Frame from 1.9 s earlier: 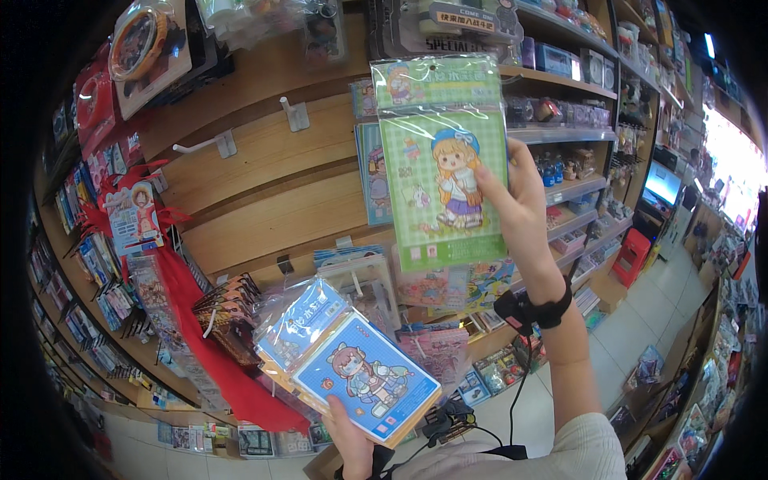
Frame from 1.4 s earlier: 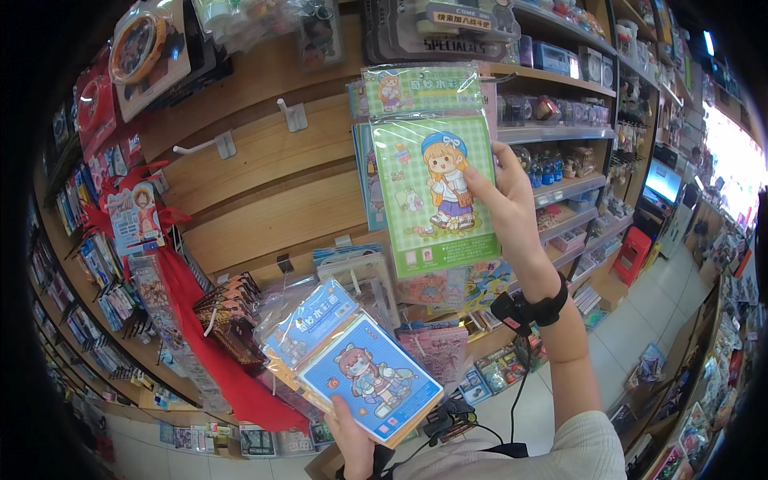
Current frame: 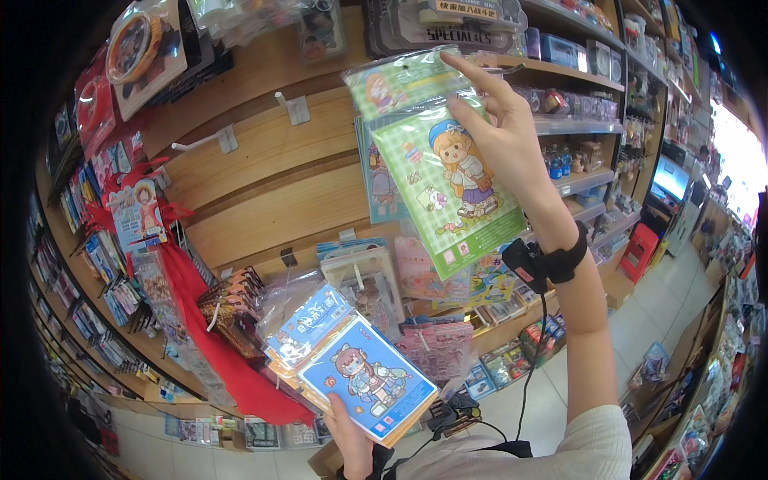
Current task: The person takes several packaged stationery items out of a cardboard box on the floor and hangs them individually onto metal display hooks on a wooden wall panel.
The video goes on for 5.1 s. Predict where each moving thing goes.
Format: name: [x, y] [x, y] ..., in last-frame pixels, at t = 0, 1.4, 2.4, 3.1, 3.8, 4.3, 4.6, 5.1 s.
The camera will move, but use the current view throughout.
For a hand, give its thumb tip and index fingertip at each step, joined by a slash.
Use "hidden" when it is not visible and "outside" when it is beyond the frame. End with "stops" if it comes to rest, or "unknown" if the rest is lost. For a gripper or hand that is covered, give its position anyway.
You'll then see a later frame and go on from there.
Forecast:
green stationery pack with blonde girl: [439, 163] [421, 160] [386, 161] hidden hidden hidden hidden hidden
blue stationery pack with brown-haired girl: [353, 365] [355, 366] [379, 346] [432, 155] [443, 165] [433, 148] [437, 147] [429, 160]
left hand: [326, 394]/[336, 378] [321, 392]/[335, 376] [362, 384]/[383, 373] [336, 391]/[360, 383] [337, 391]/[351, 380] [328, 395]/[343, 381] [330, 397]/[351, 384] [337, 399]/[364, 390]
right hand: [467, 108]/[447, 64] [447, 92]/[425, 68] [390, 266]/[401, 253] [473, 65]/[477, 52] [471, 76]/[435, 56] [466, 87]/[433, 61] [461, 85]/[437, 58] [416, 79]/[437, 59]

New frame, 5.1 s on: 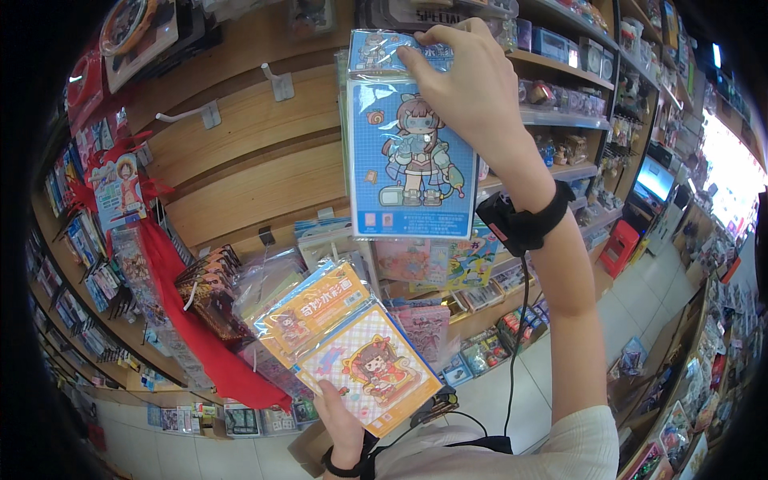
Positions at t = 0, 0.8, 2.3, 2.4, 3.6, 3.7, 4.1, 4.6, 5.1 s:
blue stationery pack with brown-haired girl: [412, 138] [408, 120] [414, 137] [415, 138] [425, 94] [435, 95] [426, 97] [423, 127] [405, 129]
orange stationery pack with girl on throne: [354, 350] [361, 350] [353, 341] [354, 340] [348, 131] [351, 121] [342, 125] [336, 151] [335, 179]
left hand: [314, 381]/[341, 373] [322, 379]/[348, 369] [315, 369]/[341, 366] [316, 369]/[341, 365] [287, 139]/[340, 160] [293, 123]/[344, 148] [283, 123]/[336, 136] [277, 155]/[322, 153] [280, 197]/[314, 187]
right hand: [403, 57]/[426, 40] [404, 52]/[422, 36] [417, 43]/[406, 37] [417, 44]/[405, 37] [415, 48]/[398, 35] [415, 48]/[395, 37] [414, 46]/[395, 35] [424, 37]/[410, 34] [395, 75]/[389, 50]

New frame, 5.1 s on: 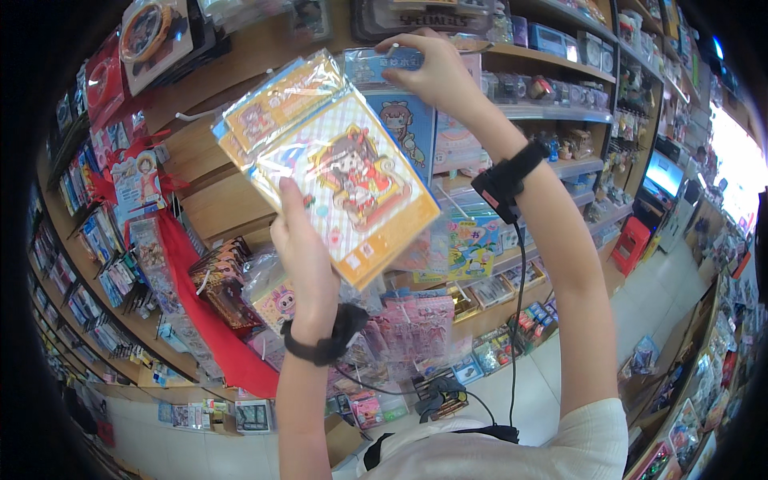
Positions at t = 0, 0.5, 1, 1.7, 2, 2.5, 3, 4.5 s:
blue stationery pack with brown-haired girl: [398, 124] [385, 123] [375, 122] hidden hidden hidden hidden hidden
orange stationery pack with girl on throne: [332, 168] [337, 251] [346, 249] [402, 147] [406, 128] [395, 129] [369, 113] hidden
orange stationery pack with girl on throne: hidden [257, 238] [269, 229] [343, 253] [344, 272] [327, 282] [349, 272] [400, 127]
blue stationery pack with girl, dog and soccer ball: hidden [275, 172] [276, 179] [276, 209] [269, 232] [250, 238] [283, 231] [306, 259]
left hand: [284, 183]/[315, 177] [295, 272]/[327, 267] [309, 267]/[339, 268] [305, 268]/[327, 271] [303, 293]/[319, 284] [284, 307]/[307, 297] [318, 282]/[328, 283] [285, 296]/[288, 276]
right hand: [387, 75]/[381, 53] [400, 94]/[392, 60] [380, 110]/[377, 88] [417, 60]/[424, 45] [441, 49]/[420, 35] [424, 63]/[402, 51] [353, 168]/[350, 145] [409, 44]/[417, 48]

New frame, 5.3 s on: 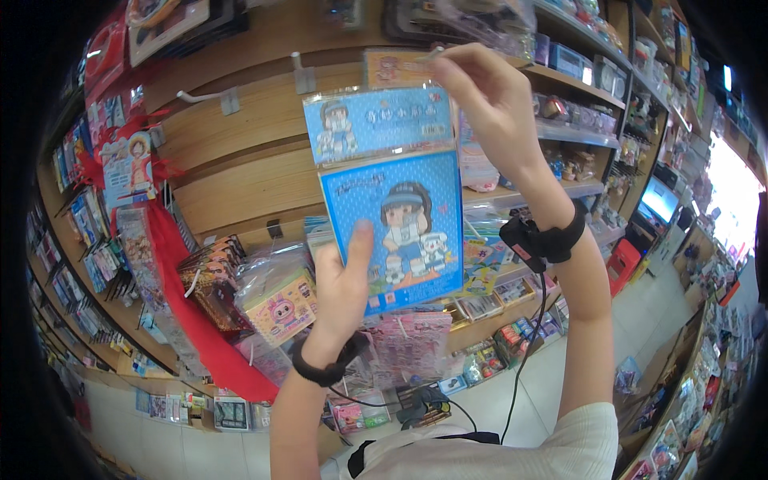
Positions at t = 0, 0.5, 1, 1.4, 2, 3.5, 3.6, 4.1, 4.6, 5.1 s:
blue stationery pack with girl, dog and soccer ball: [390, 202] [431, 144] [424, 143] [424, 151] stops
left hand: [360, 220]/[382, 245] [410, 130]/[430, 151] [399, 125]/[416, 146] [392, 233]/[366, 204] [374, 449]/[370, 441] outside outside outside outside outside
right hand: [434, 73]/[437, 68] [453, 45]/[455, 38] [447, 43]/[450, 44] [496, 91]/[506, 64] [395, 357]/[386, 358] outside/[347, 479] outside [402, 474]/[393, 478] outside outside

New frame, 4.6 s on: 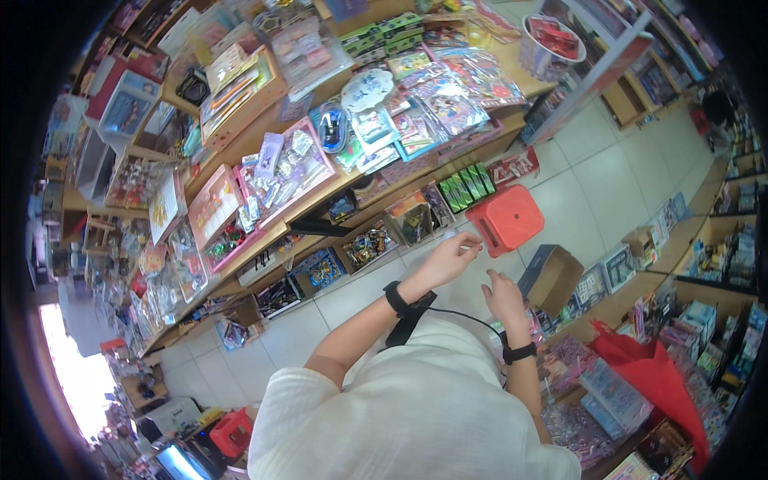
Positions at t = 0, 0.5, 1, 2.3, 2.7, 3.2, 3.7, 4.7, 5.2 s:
left hand: [476, 251]/[479, 241] [477, 251]/[479, 243] [465, 248]/[469, 238] [502, 278]/[508, 272] [537, 298]/[557, 300] [555, 330]/[558, 335] [551, 304]/[552, 312] [562, 312]/[567, 319] [567, 306]/[569, 311]
right hand: [486, 288]/[491, 274] [489, 296]/[495, 281] [483, 303]/[490, 289] [513, 322]/[529, 310] [519, 357]/[530, 349] [501, 359]/[508, 358] [506, 341]/[513, 341] [518, 346]/[525, 347] [515, 346]/[519, 348]

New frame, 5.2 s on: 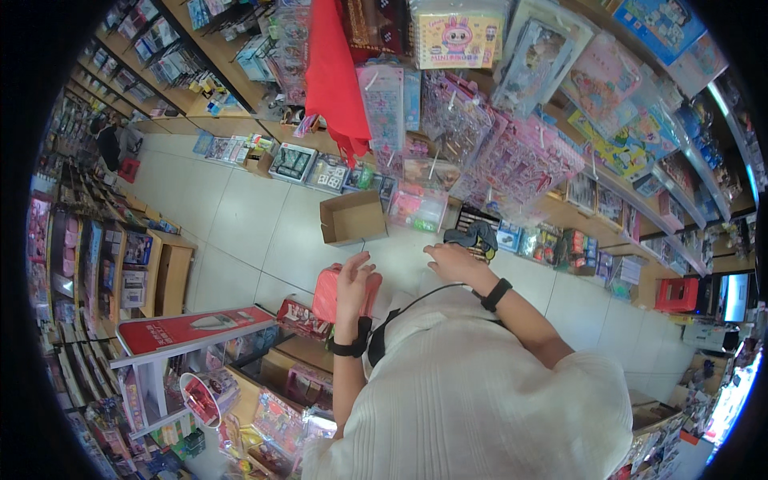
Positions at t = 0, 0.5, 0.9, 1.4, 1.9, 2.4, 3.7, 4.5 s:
bunch of pink cartoon stationery packs: [416, 205] [416, 205] [416, 205] [416, 205] [416, 205] [416, 205] [407, 201] [356, 253]
left hand: [366, 269]/[368, 255] [361, 267]/[363, 255] [293, 220]/[266, 185] [254, 291]/[220, 230] [210, 303]/[182, 255] [336, 281]/[336, 279] [380, 245]/[383, 245] [379, 280]/[356, 272]
right hand: [433, 265]/[431, 256] [432, 266]/[431, 257] [509, 253]/[510, 240] [505, 257]/[505, 250] [490, 248]/[489, 239] [444, 249]/[446, 249] [416, 200]/[417, 197] [373, 244]/[367, 238]

